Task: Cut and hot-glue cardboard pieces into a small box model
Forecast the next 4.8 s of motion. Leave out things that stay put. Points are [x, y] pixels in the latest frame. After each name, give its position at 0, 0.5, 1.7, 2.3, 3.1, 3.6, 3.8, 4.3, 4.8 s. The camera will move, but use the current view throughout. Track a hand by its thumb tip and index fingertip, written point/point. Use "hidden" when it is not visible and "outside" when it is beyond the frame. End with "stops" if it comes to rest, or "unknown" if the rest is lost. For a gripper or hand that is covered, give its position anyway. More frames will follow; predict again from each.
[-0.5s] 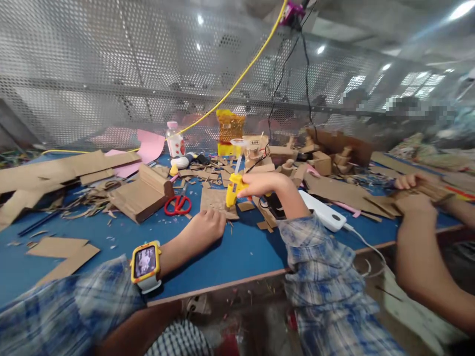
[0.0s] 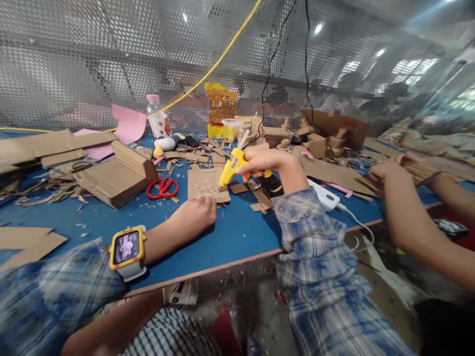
yellow hot glue gun: [233, 166] [239, 146] [224, 154] stops
left hand: [204, 210]/[208, 210] [209, 211]/[215, 208] [182, 171]/[190, 178] [183, 172]/[185, 184] [183, 174]/[188, 182] stops
right hand: [236, 177]/[246, 182] [240, 162]/[239, 159] [234, 170]/[224, 165] [236, 172]/[226, 168] [235, 173]/[223, 166] [234, 173]/[226, 167] [235, 173]/[225, 168] [235, 173]/[222, 166] [236, 172]/[221, 161]

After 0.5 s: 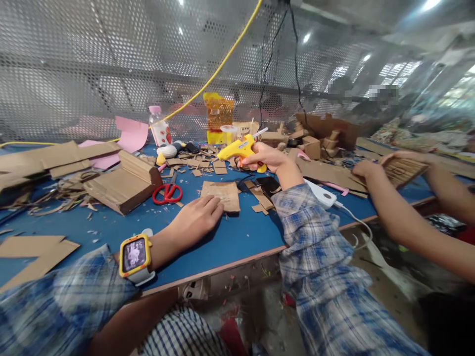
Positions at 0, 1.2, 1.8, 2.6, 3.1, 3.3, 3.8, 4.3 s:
yellow hot glue gun: [239, 149] [226, 157] stops
left hand: [213, 212]/[219, 208] [187, 174]/[194, 181] [188, 175]/[190, 186] [188, 177]/[193, 184] stops
right hand: [241, 164]/[240, 161] [235, 172]/[226, 167] [237, 173]/[228, 170] [237, 174]/[225, 169] [236, 175]/[228, 169] [237, 175]/[227, 170] [236, 175]/[224, 168] [237, 174]/[223, 164]

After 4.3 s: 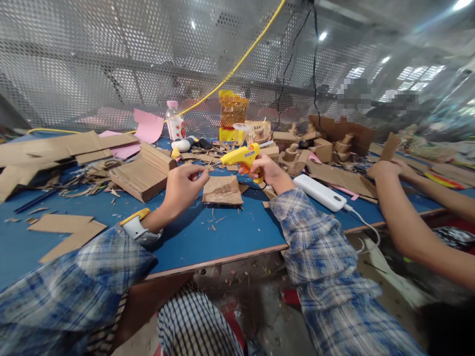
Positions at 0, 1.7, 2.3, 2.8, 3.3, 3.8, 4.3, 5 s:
yellow hot glue gun: [242, 156] [241, 158] [242, 155] [241, 155] [239, 159] [254, 143] [235, 150] [225, 158]
right hand: [252, 170]/[238, 160] [251, 171]/[241, 166] [249, 170]/[242, 166] [250, 170]/[239, 162] [248, 171]/[241, 167] [254, 156]/[250, 153] [233, 167]/[232, 168] [227, 174]/[223, 172]

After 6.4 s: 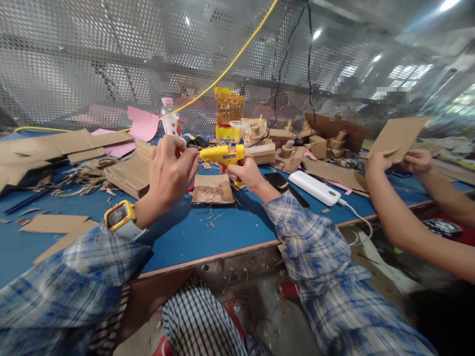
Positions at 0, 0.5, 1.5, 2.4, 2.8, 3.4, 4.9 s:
left hand: [196, 158]/[198, 155] [200, 162]/[200, 162] [199, 166]/[209, 153] [198, 166]/[211, 157] [204, 165]/[203, 165] [202, 165]/[211, 154] [199, 165]/[207, 164]
right hand: [224, 168]/[226, 170] [232, 164]/[228, 160] [232, 165]/[229, 162] [226, 171]/[224, 165] [225, 173]/[223, 167] [224, 173]/[222, 168] [234, 164]/[231, 161]

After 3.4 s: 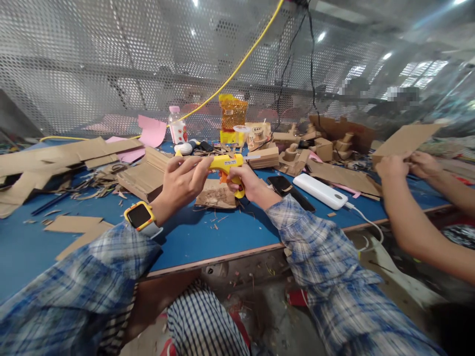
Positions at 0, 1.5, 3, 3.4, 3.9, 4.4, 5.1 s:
yellow hot glue gun: [226, 163] [236, 156] [229, 163] [230, 161] [238, 153] [244, 154] [251, 142]
square scored cardboard piece: [216, 195] [216, 195] [216, 195] [216, 195] [216, 195] [216, 195] [213, 172]
left hand: [206, 170]/[214, 159] [203, 170]/[211, 168] [204, 166]/[205, 174] [203, 171]/[207, 169] [205, 163]/[202, 175] [213, 188]/[203, 170] [212, 166]/[207, 161]
right hand: [227, 177]/[225, 172] [236, 169]/[234, 165] [230, 177]/[229, 178] [230, 176]/[227, 176] [239, 168]/[236, 168] [234, 157]/[240, 159] [247, 141]/[248, 153]

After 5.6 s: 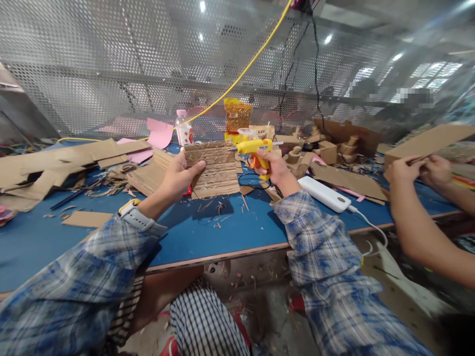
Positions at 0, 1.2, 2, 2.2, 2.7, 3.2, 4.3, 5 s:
yellow hot glue gun: [256, 148] [256, 147] [245, 156] [244, 159] [253, 155] [246, 164] [245, 169] [250, 165]
square scored cardboard piece: [213, 170] [203, 169] [192, 154] [190, 153] [173, 145] [187, 155] [187, 160] [183, 152]
left hand: [210, 164]/[204, 155] [197, 160]/[194, 152] [209, 177]/[225, 167] [211, 177]/[225, 165] [197, 167]/[210, 152] [208, 176]/[218, 167] [210, 180]/[221, 170] [198, 171]/[213, 157]
right hand: [254, 151]/[253, 158] [251, 154]/[251, 153] [237, 155]/[235, 171] [238, 153]/[235, 172] [242, 153]/[242, 169] [229, 167]/[235, 173] [228, 174]/[235, 177] [229, 176]/[239, 178]

